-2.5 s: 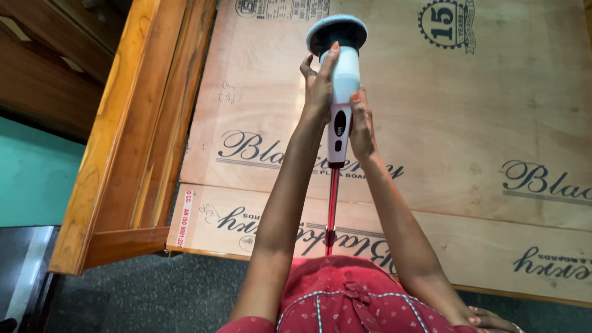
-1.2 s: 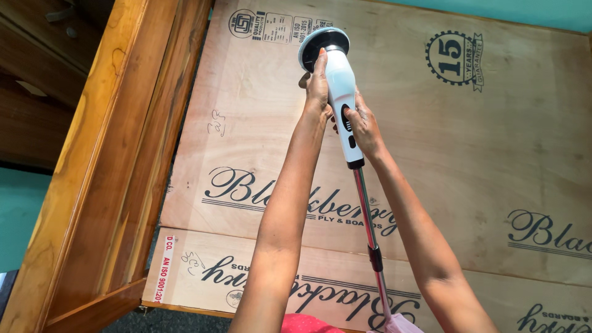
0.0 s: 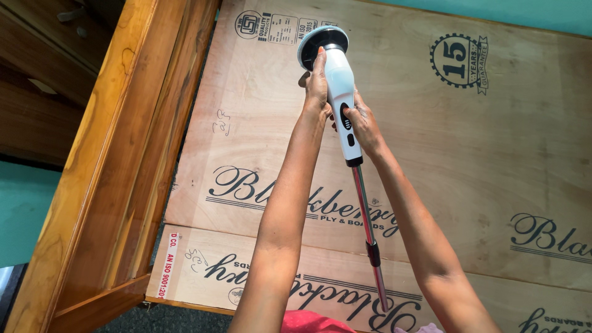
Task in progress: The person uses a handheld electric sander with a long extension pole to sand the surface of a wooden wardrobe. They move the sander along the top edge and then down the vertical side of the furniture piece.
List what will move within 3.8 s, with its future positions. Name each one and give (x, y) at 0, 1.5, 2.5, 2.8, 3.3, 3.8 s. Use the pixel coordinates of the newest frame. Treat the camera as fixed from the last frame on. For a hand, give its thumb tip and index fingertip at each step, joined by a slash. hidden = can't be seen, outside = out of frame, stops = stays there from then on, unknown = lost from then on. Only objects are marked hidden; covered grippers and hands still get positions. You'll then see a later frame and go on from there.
white electric sander with long metal pole: (351, 140) (350, 140) (354, 131) (354, 124) (361, 124) (360, 125)
left hand: (321, 51)/(337, 60) (319, 49)/(334, 59) (320, 73)/(353, 94) (332, 96)/(363, 116) (344, 93)/(370, 116) (344, 94)/(369, 116)
right hand: (347, 111)/(348, 81) (343, 102)/(342, 82) (350, 92)/(347, 74) (357, 83)/(353, 68) (368, 82)/(360, 80) (366, 83)/(359, 82)

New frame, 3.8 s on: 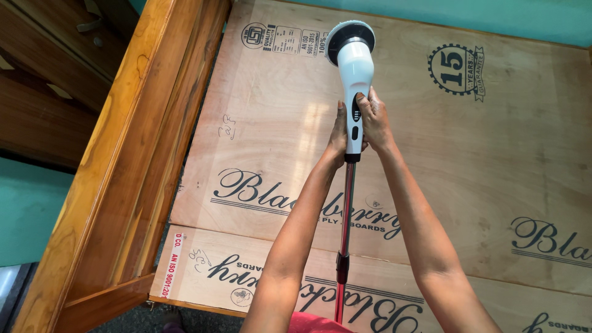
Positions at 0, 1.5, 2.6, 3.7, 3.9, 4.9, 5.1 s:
white electric sander with long metal pole: (354, 133) (350, 143) (348, 143) (349, 142) (349, 142) (348, 143) (342, 137)
left hand: (339, 104)/(362, 125) (335, 114)/(353, 136) (335, 114)/(353, 138) (337, 113)/(353, 136) (337, 114)/(354, 136) (334, 116)/(355, 137) (327, 109)/(348, 132)
right hand: (360, 94)/(353, 93) (354, 107)/(349, 109) (353, 107)/(348, 109) (355, 108)/(349, 109) (354, 107)/(348, 107) (354, 110)/(346, 107) (349, 148)/(346, 137)

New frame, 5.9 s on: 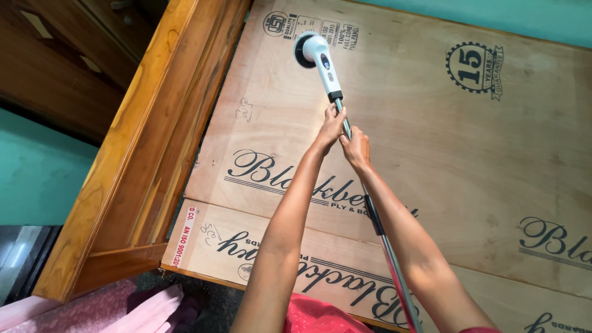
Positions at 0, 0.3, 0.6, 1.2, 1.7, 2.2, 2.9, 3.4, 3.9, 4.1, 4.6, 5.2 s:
white electric sander with long metal pole: (331, 80) (313, 93) (305, 103) (280, 122) (275, 115) (276, 104) outside outside outside outside outside outside
left hand: (345, 104)/(335, 99) (330, 126)/(317, 114) (303, 132)/(290, 112) (233, 107)/(223, 84) (215, 97)/(213, 74) (198, 89)/(198, 69) (209, 84)/(206, 65) (195, 103)/(188, 84) (185, 96)/(183, 81) (189, 92)/(187, 76) (216, 113)/(214, 88) (215, 119)/(216, 91)
right hand: (342, 134)/(348, 134) (329, 132)/(335, 139) (321, 140)/(327, 143) (290, 148)/(295, 145) (280, 143)/(286, 141) (281, 131)/(287, 128) (250, 5)/outside (215, 4)/(229, 7) outside outside outside outside/(216, 2)

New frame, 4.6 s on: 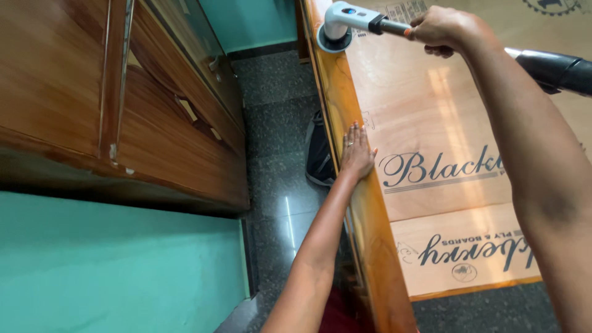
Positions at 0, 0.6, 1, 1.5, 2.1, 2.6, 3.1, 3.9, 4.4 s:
white electric sander with long metal pole: (363, 18) (356, 21) (356, 15) outside outside outside outside outside outside
left hand: (376, 150)/(359, 126) (376, 156)/(363, 128) (375, 155)/(361, 127) (372, 158)/(359, 130) (365, 103)/(348, 71) (388, 19)/(391, 2) (370, 4)/outside (340, 5)/outside (341, 30)/(326, 4)
right hand: (407, 34)/(408, 33) (396, 41)/(400, 37) (398, 33)/(400, 33) (388, 14)/(392, 13) (387, 7)/(388, 16) (395, 9)/(395, 20) outside outside outside

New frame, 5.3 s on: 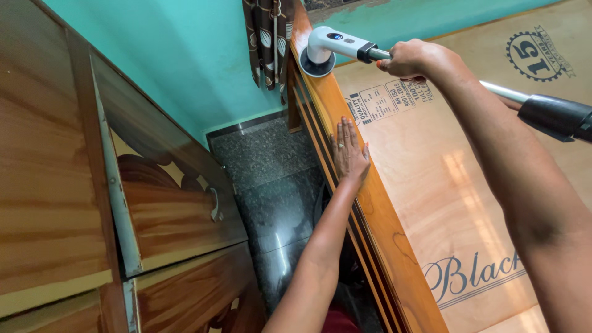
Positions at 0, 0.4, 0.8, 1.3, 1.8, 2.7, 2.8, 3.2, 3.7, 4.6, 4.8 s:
white electric sander with long metal pole: (352, 45) (345, 32) (333, 18) outside outside outside outside outside outside outside outside
left hand: (367, 142)/(348, 120) (366, 143)/(347, 120) (365, 142)/(347, 119) (363, 139)/(345, 118) (359, 136)/(341, 115) (358, 135)/(340, 113) (359, 127)/(338, 106) (302, 65)/(283, 41) (292, 56)/(274, 31) (300, 58)/(282, 35) (314, 49)/(301, 20)
right hand: (378, 67)/(407, 80) (370, 54)/(397, 66) (356, 37)/(380, 49) (345, 14)/(366, 24) outside/(348, 4) outside outside outside/(344, 6) outside/(341, 2) outside/(364, 15) (346, 10)/(362, 24)

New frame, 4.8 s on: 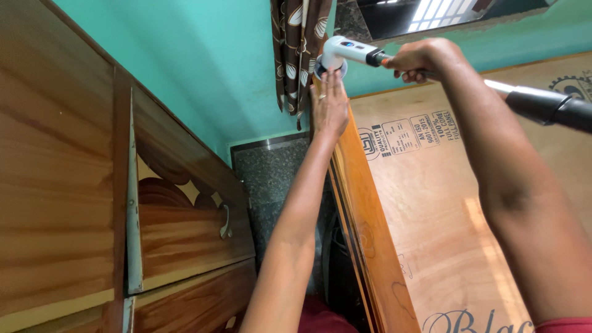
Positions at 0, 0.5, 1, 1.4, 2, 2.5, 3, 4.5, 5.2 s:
white electric sander with long metal pole: (361, 52) (356, 64) (372, 68) (353, 81) (343, 94) (351, 97) (363, 106) (395, 134) (392, 151)
left hand: (346, 97)/(337, 70) (380, 78)/(384, 66) (390, 77)/(394, 69) (362, 100)/(351, 77) (296, 143)/(285, 127) (298, 150)/(289, 136) (320, 149)/(308, 130) (341, 172)/(329, 150) (343, 179)/(332, 158)
right hand: (382, 65)/(397, 79) (380, 81)/(400, 93) (404, 86)/(409, 68) (371, 94)/(372, 76) (355, 106)/(360, 95) (364, 110)/(367, 98) (376, 119)/(380, 104) (413, 150)/(413, 135) (415, 167)/(416, 161)

